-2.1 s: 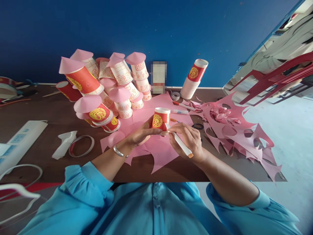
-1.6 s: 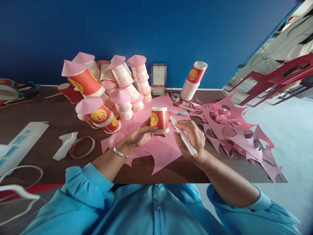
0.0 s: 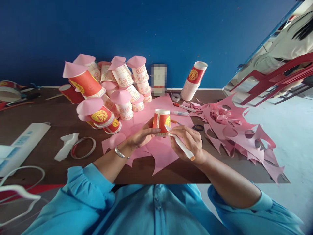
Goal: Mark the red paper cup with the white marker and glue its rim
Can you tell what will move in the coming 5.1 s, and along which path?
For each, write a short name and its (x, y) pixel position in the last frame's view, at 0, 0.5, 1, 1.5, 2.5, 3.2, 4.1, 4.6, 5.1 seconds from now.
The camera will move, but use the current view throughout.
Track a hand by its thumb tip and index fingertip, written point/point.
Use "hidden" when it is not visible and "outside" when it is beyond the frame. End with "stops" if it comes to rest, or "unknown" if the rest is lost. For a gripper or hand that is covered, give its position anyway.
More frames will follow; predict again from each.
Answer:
left hand: (163, 130)/(168, 115) (163, 130)/(167, 121) (162, 129)/(167, 120) (161, 129)/(166, 116) (163, 130)/(168, 121) (163, 130)/(167, 117) (163, 130)/(166, 121) (162, 129)/(166, 118) (162, 129)/(166, 117)

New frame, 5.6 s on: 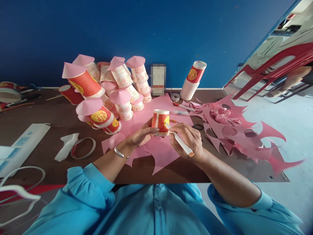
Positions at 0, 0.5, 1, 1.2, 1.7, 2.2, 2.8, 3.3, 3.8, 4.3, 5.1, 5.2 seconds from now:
white marker with orange end: (181, 142) (181, 143) (186, 141) (186, 138) (178, 133) (175, 134) (185, 140) (180, 140) (178, 144) stops
left hand: (161, 129)/(166, 118) (162, 129)/(166, 116) (157, 127)/(162, 122) (154, 124)/(161, 123) (154, 123)/(163, 114) (158, 124)/(164, 116) (164, 126)/(158, 114) (157, 123)/(162, 116) (161, 125)/(161, 118) (165, 126)/(159, 118) (168, 128)/(159, 118) (168, 128)/(159, 118)
right hand: (172, 132)/(168, 134) (172, 132)/(168, 134) (175, 134)/(172, 129) (175, 133)/(171, 127) (168, 130)/(164, 123) (168, 132)/(162, 125) (173, 135)/(168, 124) (170, 134)/(165, 125) (167, 138)/(163, 130) (171, 135)/(170, 131) (171, 134)/(167, 131) (170, 134)/(166, 132)

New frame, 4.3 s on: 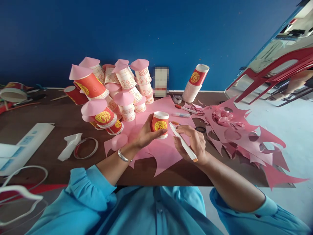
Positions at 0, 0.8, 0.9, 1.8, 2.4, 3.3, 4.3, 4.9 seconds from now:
left hand: (168, 127)/(162, 119) (171, 130)/(161, 120) (171, 130)/(161, 119) (172, 131)/(162, 118) (161, 121)/(161, 119) (164, 126)/(164, 121) (171, 130)/(164, 120) (169, 129)/(163, 120)

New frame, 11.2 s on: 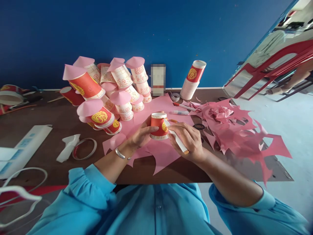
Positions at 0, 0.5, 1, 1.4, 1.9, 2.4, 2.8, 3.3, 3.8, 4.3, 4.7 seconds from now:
left hand: (161, 126)/(165, 111) (160, 124)/(165, 116) (163, 127)/(162, 122) (162, 127)/(162, 120) (161, 125)/(164, 119) (162, 127)/(165, 119) (159, 126)/(163, 114) (159, 127)/(162, 119) (157, 122)/(164, 111) (161, 125)/(164, 120) (161, 127)/(164, 118)

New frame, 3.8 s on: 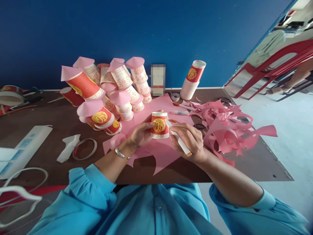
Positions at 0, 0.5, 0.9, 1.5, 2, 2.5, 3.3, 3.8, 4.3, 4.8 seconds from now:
left hand: (157, 122)/(164, 111) (161, 125)/(164, 120) (161, 127)/(164, 118) (160, 124)/(164, 117) (160, 125)/(164, 117) (159, 125)/(164, 116) (157, 124)/(162, 119) stops

